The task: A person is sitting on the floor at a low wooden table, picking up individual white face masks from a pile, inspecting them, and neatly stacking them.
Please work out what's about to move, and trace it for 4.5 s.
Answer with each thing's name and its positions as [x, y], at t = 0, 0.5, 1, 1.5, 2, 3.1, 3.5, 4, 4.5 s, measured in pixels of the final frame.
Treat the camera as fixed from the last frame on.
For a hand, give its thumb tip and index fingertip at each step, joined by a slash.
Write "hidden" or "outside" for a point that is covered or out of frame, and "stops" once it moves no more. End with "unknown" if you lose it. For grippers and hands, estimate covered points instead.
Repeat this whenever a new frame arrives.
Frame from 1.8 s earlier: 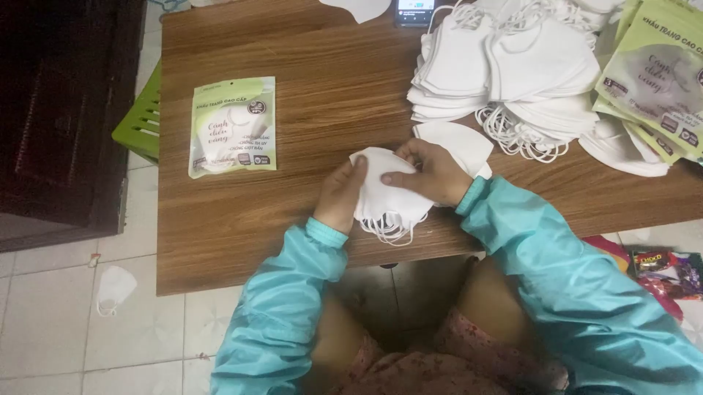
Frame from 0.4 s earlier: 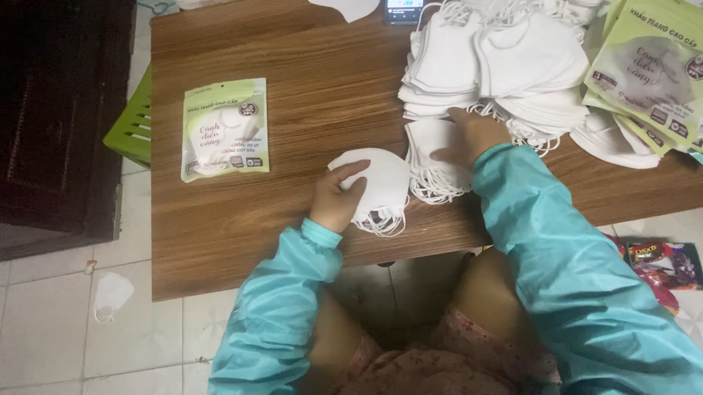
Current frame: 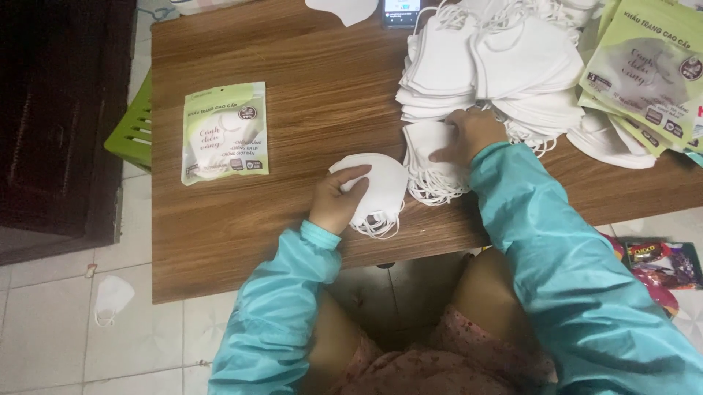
stack of white face masks: [373, 190] [373, 190] [366, 187] [373, 192] [369, 197] [361, 231] [365, 223] [361, 205] [368, 189]
white face mask: [428, 146] [429, 142] [428, 144] [389, 181] hidden hidden hidden hidden hidden
white face mask: hidden hidden hidden [443, 124] [443, 124] [443, 124] [443, 124] [443, 124] [412, 119]
left hand: [366, 180]/[370, 168] [365, 177]/[368, 168] [360, 169]/[361, 164] [366, 167]/[367, 167] [362, 207]/[365, 197] [360, 252]/[367, 233] [365, 238]/[369, 222] [346, 191]/[348, 194] [344, 170]/[348, 172]
right hand: [435, 159]/[450, 124] [440, 156]/[450, 117] [439, 132]/[439, 121] [395, 168]/[392, 162] [480, 4]/outside [486, 23]/outside [488, 16]/outside [427, 165]/[433, 136] [427, 168]/[436, 125]

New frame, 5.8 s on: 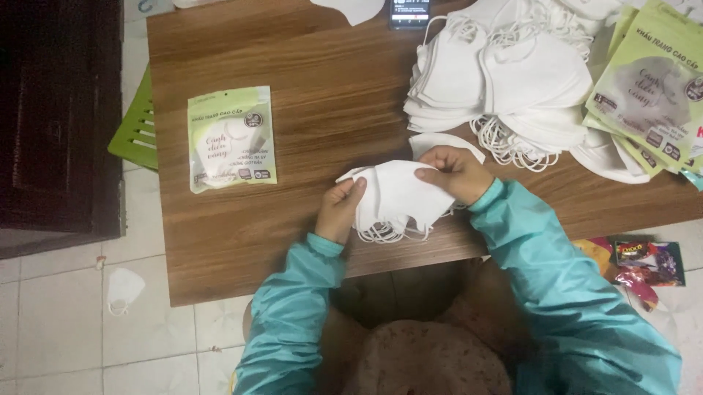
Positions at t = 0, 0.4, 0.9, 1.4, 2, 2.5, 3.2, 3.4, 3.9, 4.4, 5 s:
stack of white face masks: [371, 202] [371, 204] [384, 205] [388, 200] [387, 202] [381, 199] [377, 205] [381, 207] [388, 208] [390, 205] [388, 200]
white face mask: [445, 144] [445, 144] [445, 144] [445, 144] [445, 144] [440, 156] [397, 195] [393, 198] hidden hidden hidden
left hand: [362, 181]/[369, 182] [365, 183]/[374, 189] [370, 184]/[379, 189] [365, 185]/[371, 185] [367, 184]/[372, 184] [358, 181]/[363, 179] [365, 182]/[375, 185] [366, 183]/[377, 187] [379, 193]/[383, 199] [378, 194]/[368, 167] [376, 194]/[380, 181]
right hand: [419, 175]/[420, 167] [410, 184]/[411, 176] [403, 187]/[404, 180] [419, 168]/[425, 161] [444, 168]/[459, 132] [451, 149]/[456, 140] [409, 185]/[411, 179] [403, 189]/[405, 183] [393, 197]/[395, 183] [395, 196]/[394, 176] [320, 174]/[317, 155]

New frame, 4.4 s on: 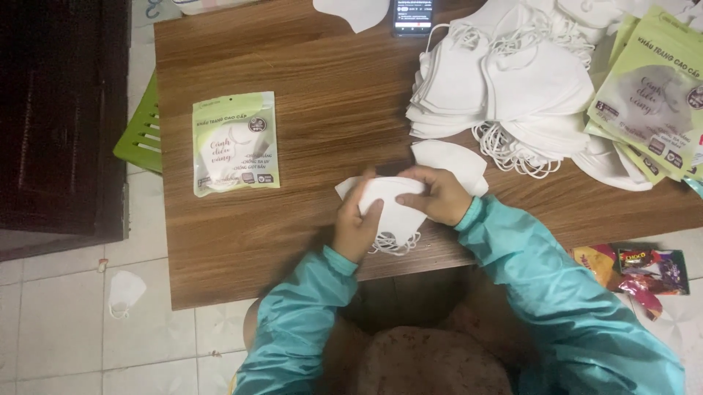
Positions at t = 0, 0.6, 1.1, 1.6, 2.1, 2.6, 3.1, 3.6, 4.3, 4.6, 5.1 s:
stack of white face masks: [392, 211] [390, 205] [388, 205] [386, 203] [386, 209] [387, 206] [382, 197] [387, 204] [388, 196] [388, 197] [383, 195]
white face mask: [451, 160] [451, 160] [451, 160] [451, 160] [451, 160] [446, 164] [448, 170] [399, 206] hidden hidden hidden
white face mask: hidden hidden hidden hidden hidden hidden hidden [458, 185] [458, 185] [444, 189] [440, 236]
left hand: [380, 200]/[370, 173] [378, 199]/[382, 186] [377, 199]/[383, 186] [372, 194]/[374, 181] [375, 195]/[376, 185] [379, 189]/[379, 179] [372, 170]/[373, 165] [375, 172]/[377, 173] [368, 172]/[369, 174] [372, 171]/[373, 174] [362, 167]/[368, 169]
right hand: [397, 202]/[396, 181] [326, 188]/[323, 168] [378, 235]/[369, 218] [465, 158]/[470, 139] [450, 167]/[465, 129] [454, 160]/[455, 130] [454, 138]/[453, 129] [401, 177]/[400, 168] [452, 163]/[457, 129] [454, 153]/[456, 130] [455, 142]/[456, 136]

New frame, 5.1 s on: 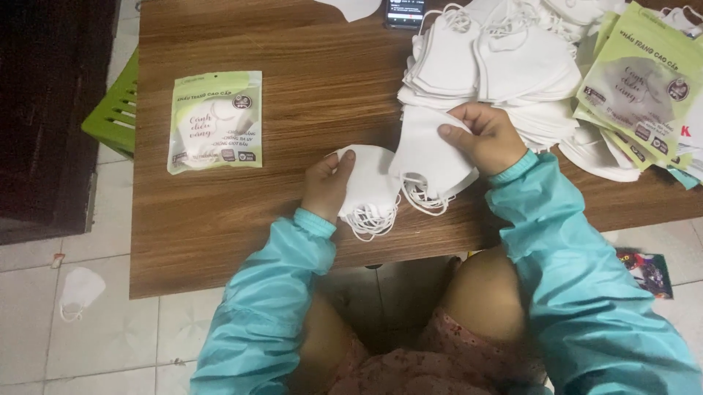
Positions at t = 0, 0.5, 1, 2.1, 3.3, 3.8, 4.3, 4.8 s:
stack of white face masks: [368, 184] [372, 193] [379, 195] [380, 184] [376, 190] [384, 191] stops
white face mask: [431, 148] [392, 184] [387, 187] hidden hidden hidden hidden hidden
white face mask: hidden [442, 137] [442, 137] [428, 149] [393, 181] [388, 185] hidden hidden
left hand: [348, 153]/[353, 159] [359, 155]/[372, 164] [369, 164]/[374, 168] [357, 159]/[360, 160] [356, 158]/[364, 160] stops
right hand: [442, 129]/[443, 124] [401, 167]/[401, 163] [394, 170]/[395, 167] [439, 153]/[443, 125] [401, 163]/[399, 161] [394, 169]/[393, 168] [417, 149]/[416, 139] [434, 158]/[441, 125]

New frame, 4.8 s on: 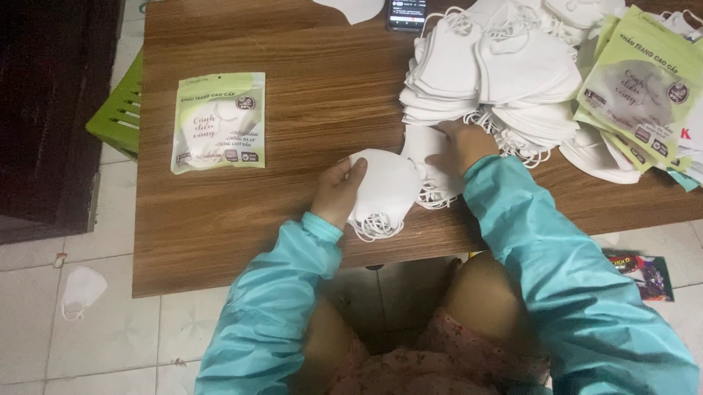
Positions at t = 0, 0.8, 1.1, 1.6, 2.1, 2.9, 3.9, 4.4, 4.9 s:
white face mask: [426, 151] [426, 150] [429, 128] [398, 168] [387, 178] hidden hidden hidden hidden
left hand: [360, 161]/[366, 164] [359, 161]/[364, 163] [358, 160]/[364, 164] [356, 160]/[361, 164] [354, 157]/[362, 160] [358, 161]/[362, 163] [361, 161]/[365, 163] [360, 158]/[348, 159] [360, 157]/[365, 158]
right hand: [433, 160]/[440, 127] [435, 153]/[441, 123] [437, 140]/[445, 124] [404, 176]/[403, 162] [391, 182]/[393, 171] [402, 170]/[406, 159] [435, 164]/[442, 140] [440, 152]/[444, 125] [425, 157]/[428, 145]

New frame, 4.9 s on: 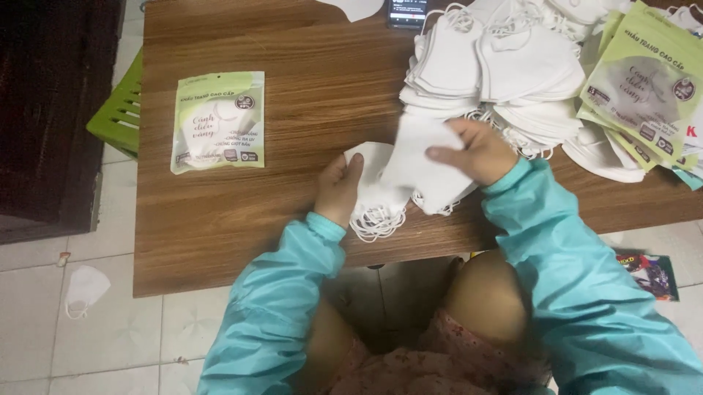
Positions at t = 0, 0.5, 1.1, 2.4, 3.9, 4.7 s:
white face mask: [424, 157] [397, 182] [389, 179] hidden hidden hidden
left hand: [360, 156]/[365, 156] [362, 158]/[372, 159] [368, 161]/[376, 165] [371, 163]/[371, 151] stops
right hand: [426, 156]/[429, 143] [401, 176]/[404, 170] [391, 177]/[398, 155] [438, 166]/[437, 133] [430, 165]/[443, 136] [444, 126]/[451, 116]

